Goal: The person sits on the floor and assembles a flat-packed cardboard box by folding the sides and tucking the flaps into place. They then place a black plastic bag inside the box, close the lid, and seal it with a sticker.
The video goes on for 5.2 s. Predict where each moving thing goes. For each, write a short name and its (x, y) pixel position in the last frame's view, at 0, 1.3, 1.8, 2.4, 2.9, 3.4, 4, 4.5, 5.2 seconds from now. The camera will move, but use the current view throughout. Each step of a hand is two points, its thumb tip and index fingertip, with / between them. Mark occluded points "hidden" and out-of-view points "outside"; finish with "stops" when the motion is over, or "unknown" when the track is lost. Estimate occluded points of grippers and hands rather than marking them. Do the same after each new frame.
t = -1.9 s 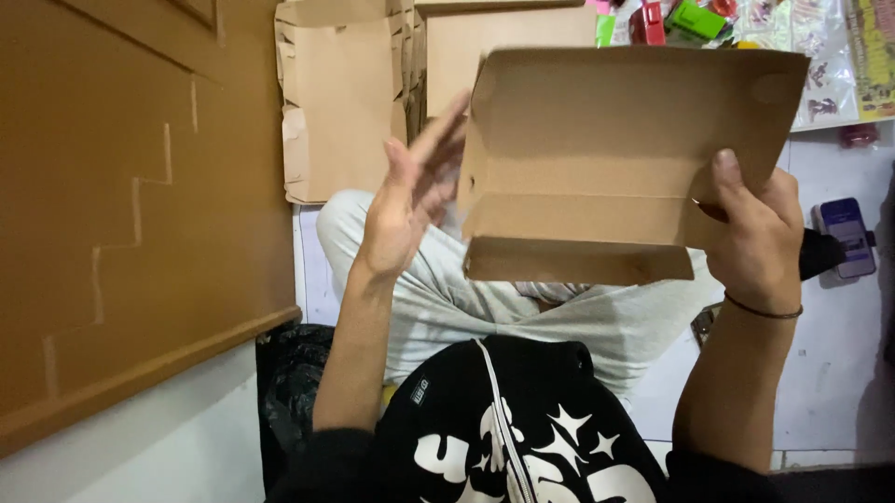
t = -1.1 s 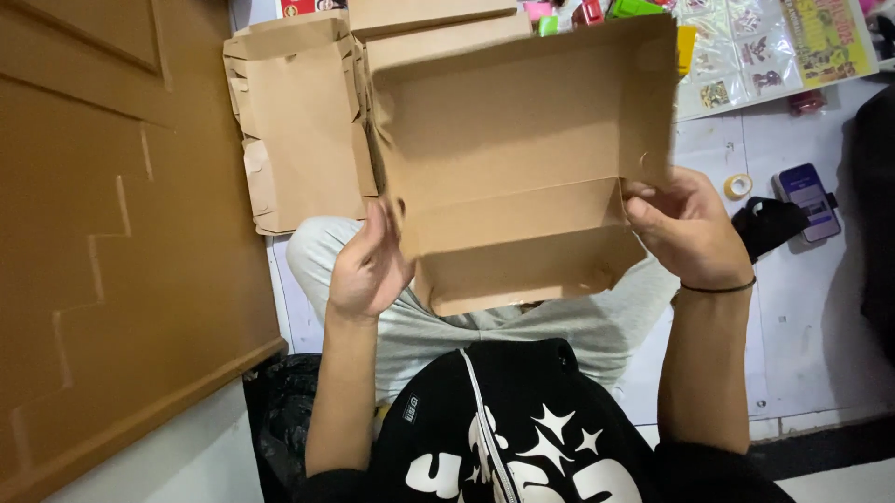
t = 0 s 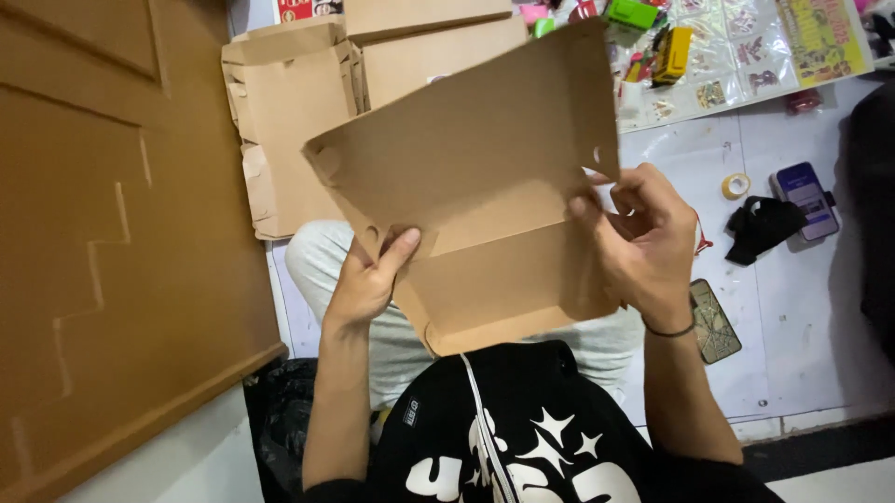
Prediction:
brown cardboard box with hinged lid: (482, 196) (456, 241) (450, 234) (432, 237) (456, 214) (455, 223) (410, 208) (538, 161) (509, 153)
left hand: (413, 239)/(403, 198) (524, 254)/(551, 224) (535, 232)/(535, 212) (511, 248)/(518, 226) (547, 228)/(526, 229) (535, 224)/(518, 224) (549, 215)/(552, 177) (421, 218)/(366, 174) (437, 216)/(420, 177)
right hand: (573, 197)/(592, 189) (577, 195)/(567, 201) (568, 212)/(559, 206) (537, 231)/(541, 214) (550, 216)/(545, 218) (541, 190)/(552, 171) (542, 203)/(536, 202) (646, 158)/(643, 162) (548, 254)/(554, 218)

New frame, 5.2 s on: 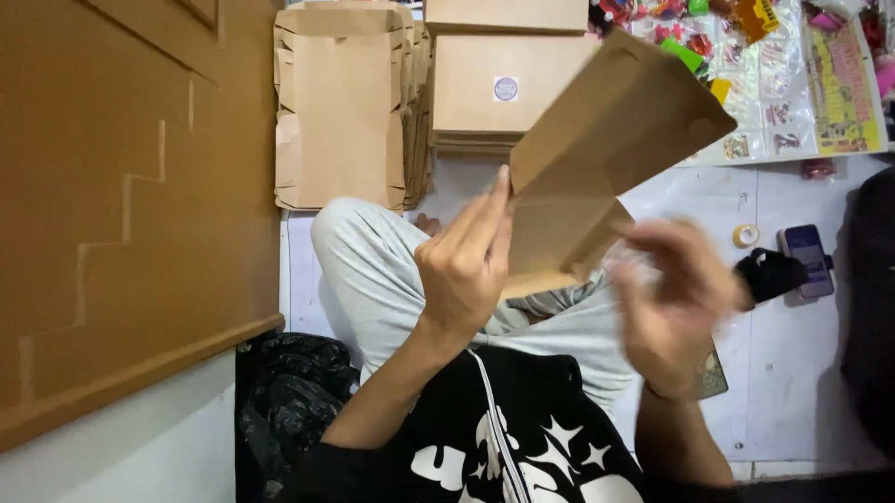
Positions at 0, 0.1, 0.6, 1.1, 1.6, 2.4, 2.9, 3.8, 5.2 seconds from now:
brown cardboard box with hinged lid: (594, 161) (612, 161) (612, 152) (634, 201) (635, 210) (629, 205) (633, 205) (638, 218) (615, 168)
left hand: (501, 212)/(500, 168) (507, 219)/(515, 179) (528, 208)/(532, 182) (525, 205)/(535, 173) (534, 210)/(542, 175) (532, 218)/(534, 186) (534, 218)/(536, 183) (542, 223)/(533, 171) (519, 209)/(517, 155)
right hand: (613, 266)/(629, 232) (546, 247)/(566, 199) (584, 175)/(579, 198) (552, 205)/(556, 219) (553, 209)/(557, 203) (562, 206)/(563, 200) (557, 202)/(568, 211) (573, 231)/(567, 234) (537, 214)/(556, 229)

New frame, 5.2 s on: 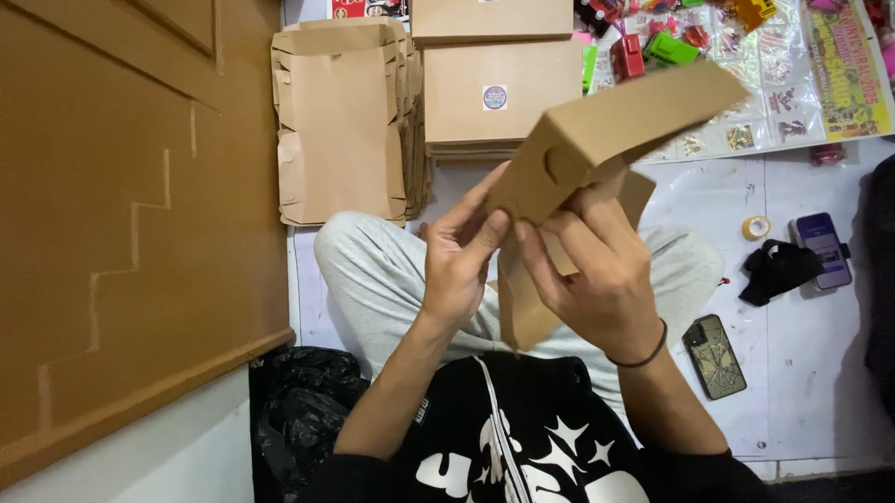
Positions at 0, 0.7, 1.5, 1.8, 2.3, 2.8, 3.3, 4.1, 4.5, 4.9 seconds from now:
brown cardboard box with hinged lid: (594, 168) (586, 138) (489, 160) (470, 201) (504, 242) (494, 233) (491, 205) (494, 198) stops
left hand: (504, 212)/(500, 160) (477, 209)/(468, 176) (432, 240)/(435, 221) (422, 240)/(440, 213) (411, 243)/(452, 218) (420, 242)/(416, 224) (444, 234)/(432, 211) (457, 229)/(445, 206) (454, 218)/(446, 215) (454, 206)/(455, 207)
right hand: (519, 217)/(539, 230) (501, 210)/(511, 211) (566, 250)/(593, 188) (561, 268)/(545, 235) (527, 277)/(517, 242) (518, 221)/(522, 210) (497, 190)/(500, 175) (551, 182)/(561, 161) (552, 196)/(560, 192) (549, 201)/(552, 199)

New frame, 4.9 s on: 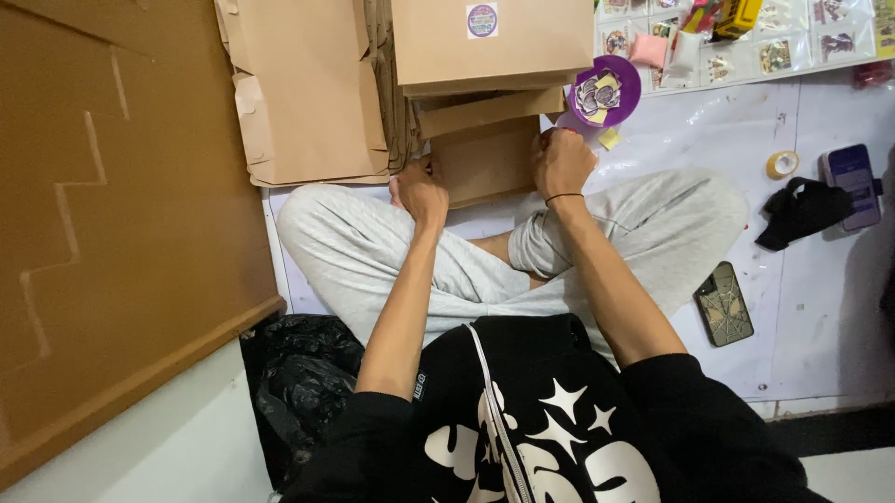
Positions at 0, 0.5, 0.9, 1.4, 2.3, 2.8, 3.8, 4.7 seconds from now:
black plastic bag: (305, 377) (305, 377) (305, 377) (305, 377) (305, 377) (305, 377) (221, 395) (467, 246)
left hand: (433, 162)/(436, 162) (434, 177)/(434, 182) (437, 172)/(438, 167) (430, 141)/(428, 148) (303, 277)/(294, 266) (271, 438)/(260, 447) (296, 386)/(276, 395) (428, 255)/(415, 242)
right hand: (541, 149)/(545, 146) (551, 150)/(546, 146) (542, 158)/(542, 155) (561, 125)/(556, 135) (561, 159)/(565, 142) (446, 259)/(449, 247) (246, 357)/(227, 356) (560, 183)/(544, 163)

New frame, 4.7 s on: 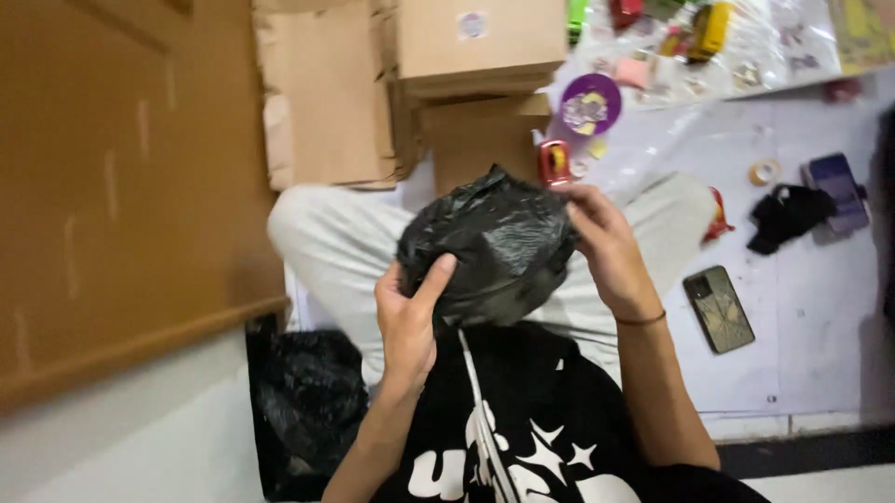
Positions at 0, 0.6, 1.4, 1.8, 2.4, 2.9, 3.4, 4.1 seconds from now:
black plastic bag: (487, 251) (570, 233) (648, 202) (645, 205) (612, 223) (589, 245) (534, 254) (571, 258)
yellow toy vehicle: (710, 31) (710, 31) (710, 31) (710, 31) (717, 88) (705, 246) (559, 268) hidden
left hand: (454, 254)/(443, 245) (547, 234)/(528, 250) (608, 222)/(604, 193) (604, 205)/(621, 198) (579, 213)/(588, 200) (560, 216)/(551, 214) (542, 266)/(566, 237) (494, 246)/(464, 182)
right hand: (568, 206)/(555, 190) (616, 235)/(612, 230) (740, 177)/(713, 186) (780, 139)/(748, 170) (715, 91)/(711, 109) (751, 256)/(684, 240) (541, 279)/(538, 247) (520, 266)/(513, 239)

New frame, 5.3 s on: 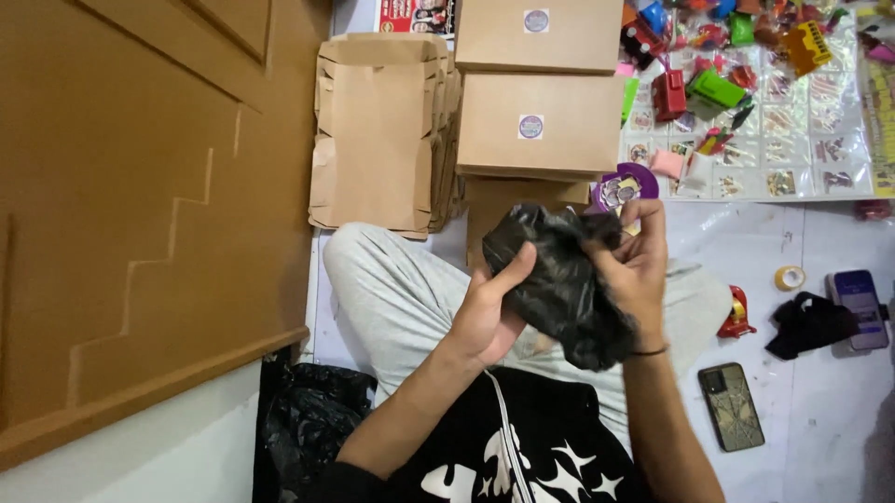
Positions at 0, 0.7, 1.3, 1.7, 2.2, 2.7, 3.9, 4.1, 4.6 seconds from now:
black plastic bag: (559, 279) (570, 270) (565, 234) (542, 228) (591, 323) (565, 295) (521, 239) (520, 238) (526, 230)
left hand: (525, 255)/(529, 228) (576, 255)/(545, 223) (543, 229)/(531, 204) (536, 217)/(508, 200) (555, 342)/(575, 288) (546, 305)/(550, 235) (504, 240)/(497, 244) (508, 238)/(496, 235) (438, 220)/(443, 213)
right hand: (584, 242)/(630, 221) (586, 289)/(579, 250) (578, 259)/(588, 219) (571, 286)/(546, 255) (630, 297)/(643, 278) (588, 268)/(583, 259) (530, 244)/(541, 246) (530, 243)/(542, 244) (593, 210)/(603, 189)

